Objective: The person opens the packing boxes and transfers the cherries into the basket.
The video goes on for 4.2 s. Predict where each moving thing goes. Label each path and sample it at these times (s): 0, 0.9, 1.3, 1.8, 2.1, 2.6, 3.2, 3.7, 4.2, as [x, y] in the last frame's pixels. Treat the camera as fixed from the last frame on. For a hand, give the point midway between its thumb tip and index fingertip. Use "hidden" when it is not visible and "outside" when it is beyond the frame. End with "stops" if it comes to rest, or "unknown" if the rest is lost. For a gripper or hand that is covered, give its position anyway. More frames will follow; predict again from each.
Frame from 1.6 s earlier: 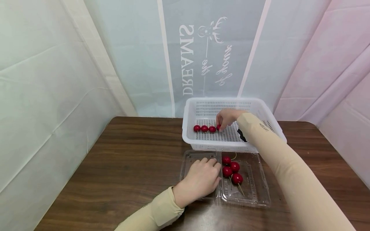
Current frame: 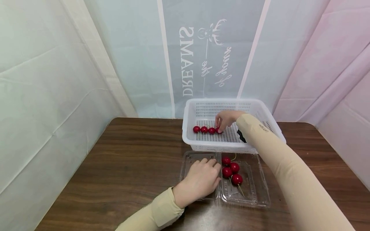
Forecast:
right hand: [221, 129] [227, 115] [232, 116] [238, 122] [242, 129] [247, 136] [246, 146] [246, 152] [244, 157]

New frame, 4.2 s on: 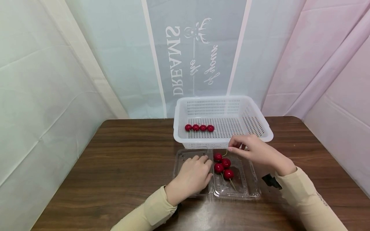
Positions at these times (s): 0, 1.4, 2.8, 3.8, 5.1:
red cherry: [229, 174] [229, 174] [228, 174] [230, 170] [238, 152]
right hand: [233, 152] [232, 173] [231, 177] [233, 173] [239, 155]

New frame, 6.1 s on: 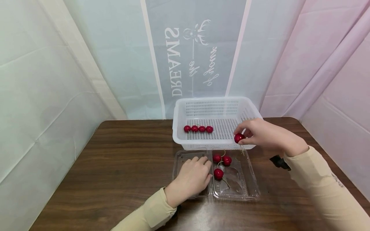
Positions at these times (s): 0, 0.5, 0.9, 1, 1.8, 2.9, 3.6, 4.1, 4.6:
red cherry: [239, 139] [237, 131] [235, 127] [234, 125] [227, 120] [217, 118] [216, 121] [216, 124] [217, 126]
right hand: [241, 141] [239, 134] [237, 129] [236, 127] [230, 122] [220, 120] [218, 122] [220, 124] [220, 127]

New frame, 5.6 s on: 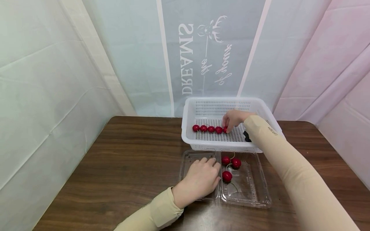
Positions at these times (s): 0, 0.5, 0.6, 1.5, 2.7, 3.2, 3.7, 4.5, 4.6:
right hand: [230, 131] [229, 131] [229, 131] [228, 130] [241, 116] [247, 118] [249, 124] [252, 139] [253, 141]

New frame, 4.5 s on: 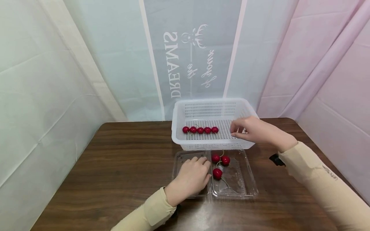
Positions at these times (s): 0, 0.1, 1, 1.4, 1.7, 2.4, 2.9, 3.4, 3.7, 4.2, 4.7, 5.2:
right hand: [236, 136] [236, 138] [233, 150] [228, 157] [227, 161] [225, 168] [224, 173] [221, 175] [221, 175] [223, 178] [224, 178] [225, 175]

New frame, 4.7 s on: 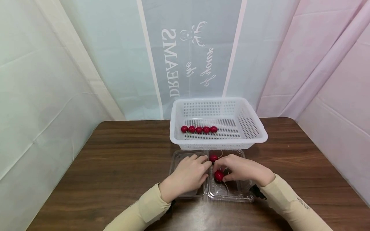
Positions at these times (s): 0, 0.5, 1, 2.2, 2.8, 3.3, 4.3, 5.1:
red cherry: [219, 176] [221, 173] [223, 169] [226, 163] [229, 160] [231, 153] [232, 136] [228, 126]
right hand: [223, 179] [224, 175] [226, 172] [228, 167] [230, 163] [233, 155] [236, 138] [231, 128]

